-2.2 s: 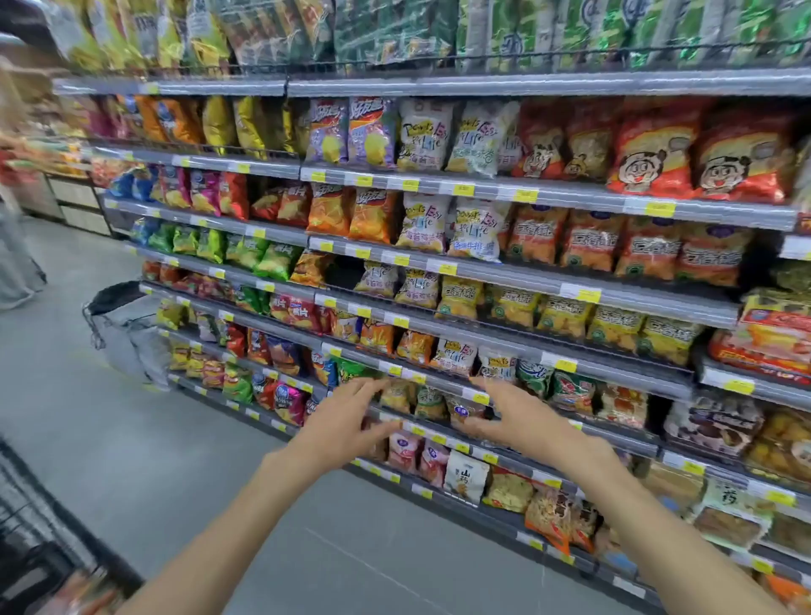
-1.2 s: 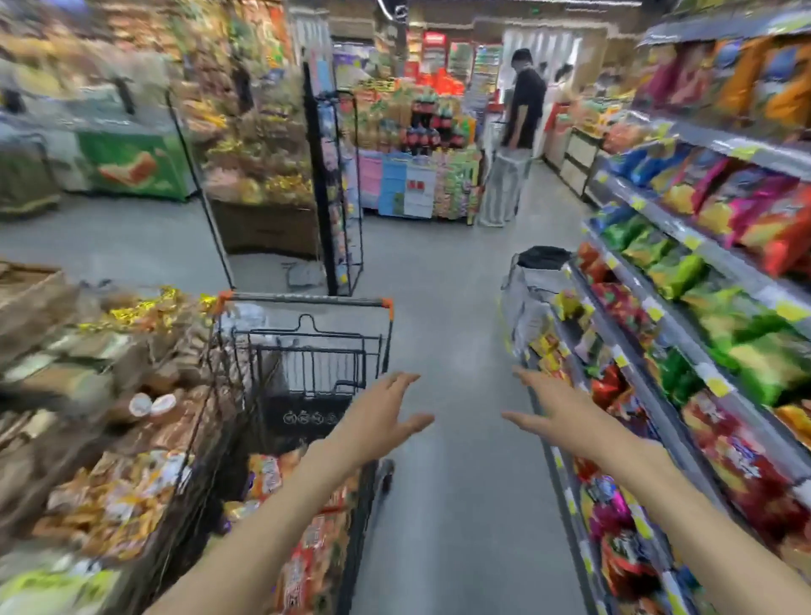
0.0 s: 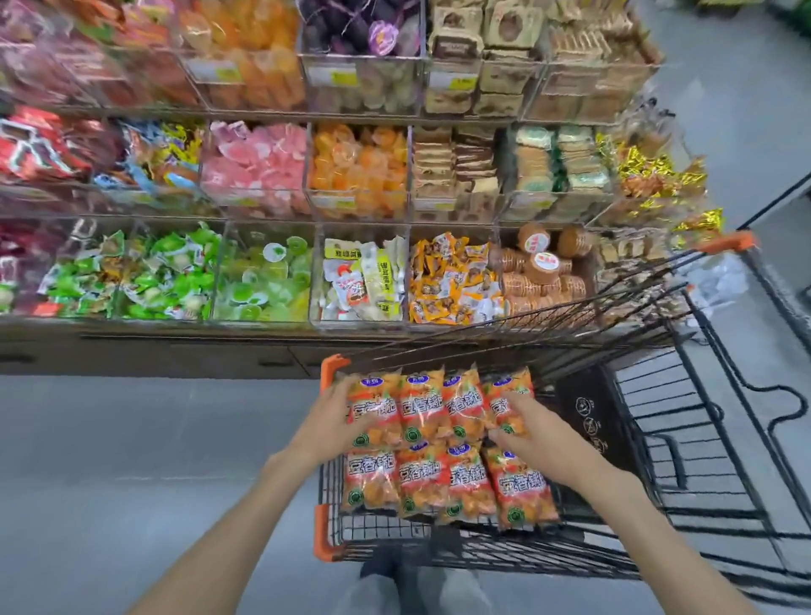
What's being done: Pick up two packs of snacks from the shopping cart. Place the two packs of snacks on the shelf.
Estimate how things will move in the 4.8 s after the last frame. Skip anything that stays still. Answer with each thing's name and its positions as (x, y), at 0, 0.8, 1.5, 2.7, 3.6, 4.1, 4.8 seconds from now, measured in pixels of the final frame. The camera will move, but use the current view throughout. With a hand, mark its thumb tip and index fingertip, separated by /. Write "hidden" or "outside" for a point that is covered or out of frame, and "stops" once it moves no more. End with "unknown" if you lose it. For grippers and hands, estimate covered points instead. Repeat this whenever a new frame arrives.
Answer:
orange rice cracker snack pack: (374, 410) (372, 420) (377, 433) (392, 413) (92, 420) hidden hidden
orange rice cracker snack pack: (423, 404) (423, 404) (423, 404) (451, 406) (262, 320) outside hidden
left hand: (382, 415)/(362, 379) (385, 415)/(360, 405) (391, 417)/(361, 404) (406, 403)/(378, 388) (60, 463)/outside unknown
right hand: (487, 430)/(503, 384) (450, 427)/(456, 395) (426, 403)/(450, 382) (438, 399)/(466, 373) (231, 360)/(257, 298) outside unknown

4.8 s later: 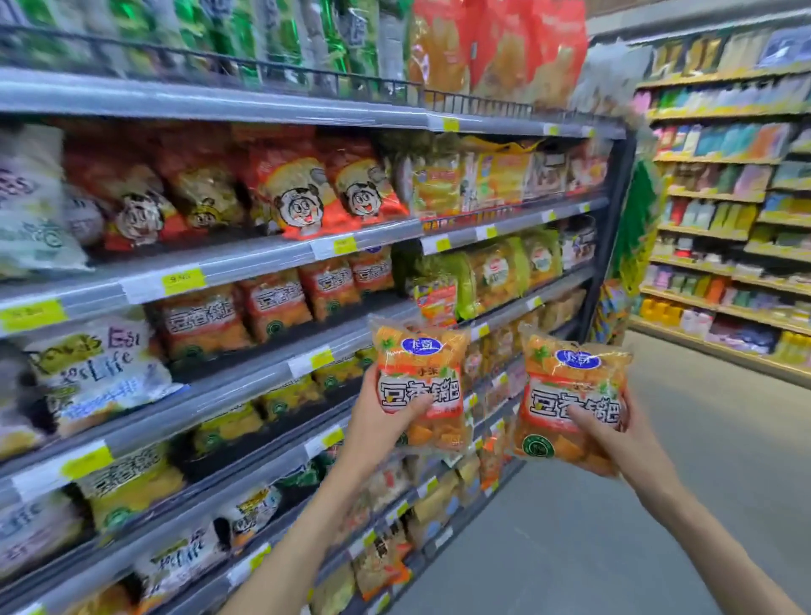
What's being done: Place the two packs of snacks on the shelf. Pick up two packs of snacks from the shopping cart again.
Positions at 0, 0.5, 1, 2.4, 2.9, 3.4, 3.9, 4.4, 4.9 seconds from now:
orange rice cracker snack pack: (421, 387) (294, 348) (241, 332) (221, 326) (221, 326) (224, 322) (223, 324) hidden hidden
orange rice cracker snack pack: (572, 404) (413, 331) (343, 311) (300, 300) (292, 307) (293, 306) (299, 298) hidden hidden
left hand: (434, 395)/(399, 361) (306, 350)/(259, 334) (255, 334)/(197, 325) (226, 327)/(213, 353) (226, 324)/(208, 354) (231, 325)/(198, 336) (217, 375)/(141, 357) outside unknown
right hand: (571, 412)/(586, 382) (415, 335)/(426, 306) (345, 317)/(349, 293) (296, 285)/(310, 276) (290, 304)/(307, 276) (291, 306)/(307, 295) (282, 377)/(263, 346) outside unknown

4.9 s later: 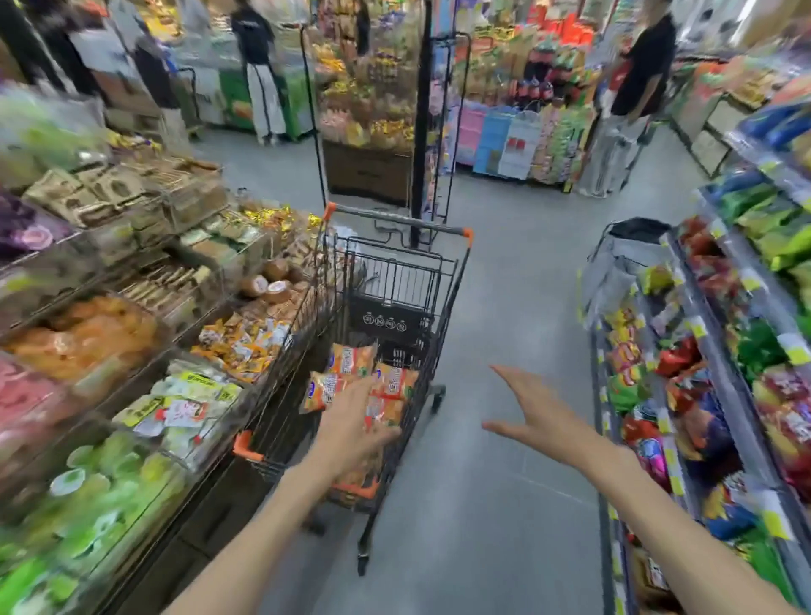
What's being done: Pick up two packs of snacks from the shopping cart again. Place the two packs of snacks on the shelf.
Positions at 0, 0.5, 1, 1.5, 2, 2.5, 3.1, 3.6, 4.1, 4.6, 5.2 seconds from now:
orange rice cracker snack pack: (323, 391) (323, 391) (323, 391) (323, 391) (326, 388) (324, 384) (320, 381) (291, 402) outside hidden hidden
orange rice cracker snack pack: (351, 361) (351, 361) (351, 361) (351, 361) (344, 365) (348, 373) (341, 348) (299, 336) (161, 571) hidden hidden
left hand: (406, 427)/(379, 378) (356, 379)/(313, 359) (349, 367)/(312, 366) (332, 378)/(326, 407) (330, 372)/(318, 407) (328, 370)/(303, 401) (321, 362)/(294, 403) (296, 378)/(269, 426) outside unknown
right hand: (480, 424)/(491, 365) (405, 361)/(389, 320) (379, 340)/(359, 321) (346, 360)/(343, 340) (346, 368)/(345, 345) (342, 373)/(348, 356) (339, 346)/(336, 336) (302, 327)/(279, 327) (195, 553)/(119, 567) unknown

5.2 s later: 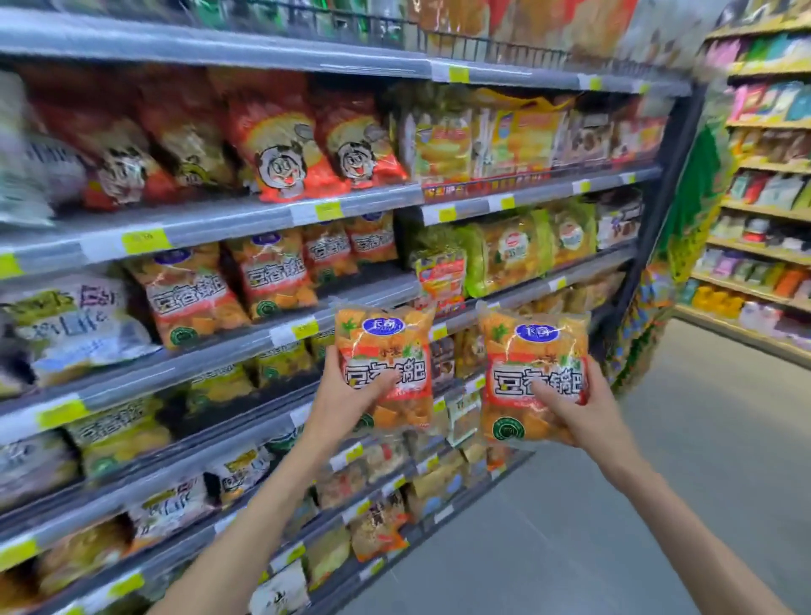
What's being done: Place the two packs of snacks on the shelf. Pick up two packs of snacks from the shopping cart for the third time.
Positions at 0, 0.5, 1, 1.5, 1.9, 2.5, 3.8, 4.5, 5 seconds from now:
orange rice cracker snack pack: (385, 369) (333, 312) (336, 292) (335, 283) (342, 262) (337, 257) stops
orange rice cracker snack pack: (535, 375) (427, 306) (380, 269) (370, 267) (373, 266) (372, 269) (369, 273) (362, 276) (362, 276)
left hand: (403, 367)/(357, 331) (344, 311)/(295, 288) (348, 291)/(301, 280) (350, 281)/(301, 272) (352, 265)/(308, 247) (347, 246)/(297, 257) (341, 261)/(301, 254) (337, 300)/(316, 272) (242, 479)/(168, 474)
right hand: (534, 388)/(550, 356) (430, 291)/(450, 266) (395, 250)/(402, 235) (382, 247)/(390, 222) (387, 246)/(395, 220) (392, 240)/(399, 226) (389, 245)/(398, 228) (403, 282)/(399, 261) (294, 416)/(246, 389)

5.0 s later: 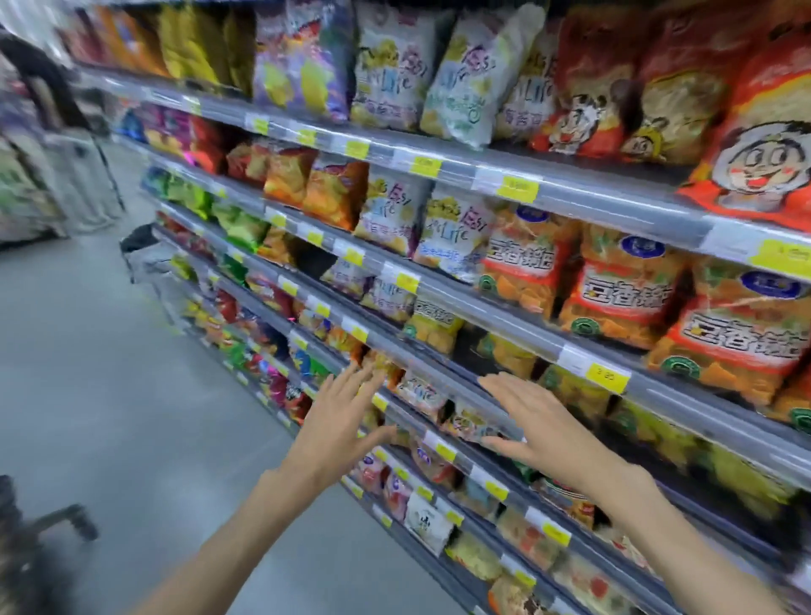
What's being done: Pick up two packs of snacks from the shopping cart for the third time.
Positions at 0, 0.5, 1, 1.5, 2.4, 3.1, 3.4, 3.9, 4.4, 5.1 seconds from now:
left hand: (398, 426)/(384, 369) (50, 502)/(11, 486) outside outside outside outside outside outside outside outside
right hand: (478, 435)/(477, 370) (186, 423)/(180, 370) outside outside outside outside outside outside outside outside

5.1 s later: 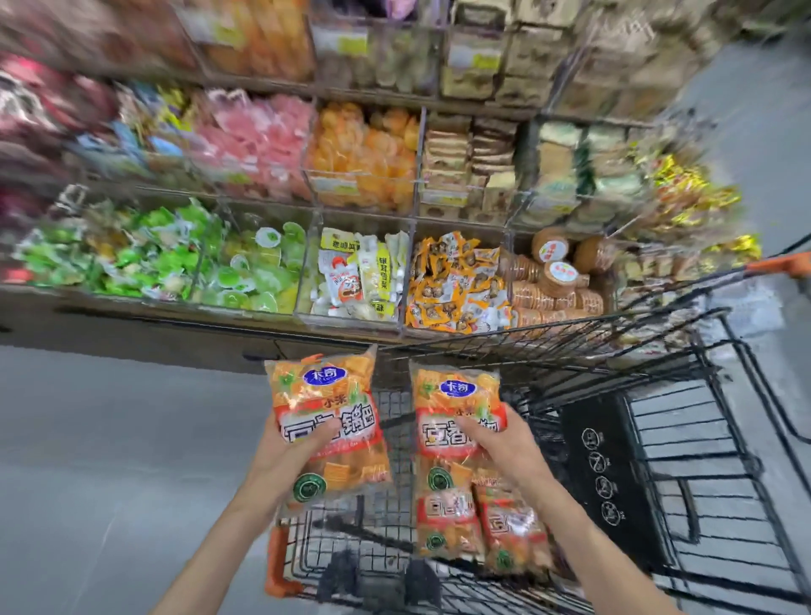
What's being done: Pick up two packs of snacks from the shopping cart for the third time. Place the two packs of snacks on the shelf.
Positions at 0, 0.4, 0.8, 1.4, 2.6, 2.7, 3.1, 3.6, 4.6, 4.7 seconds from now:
orange rice cracker snack pack: (329, 426) (79, 430) outside hidden hidden hidden hidden hidden hidden hidden
orange rice cracker snack pack: (456, 421) (332, 350) outside hidden hidden hidden hidden hidden hidden hidden
left hand: (344, 425)/(318, 404) (84, 425)/(68, 390) unknown
right hand: (455, 423)/(470, 416) (311, 336)/(355, 314) outside unknown

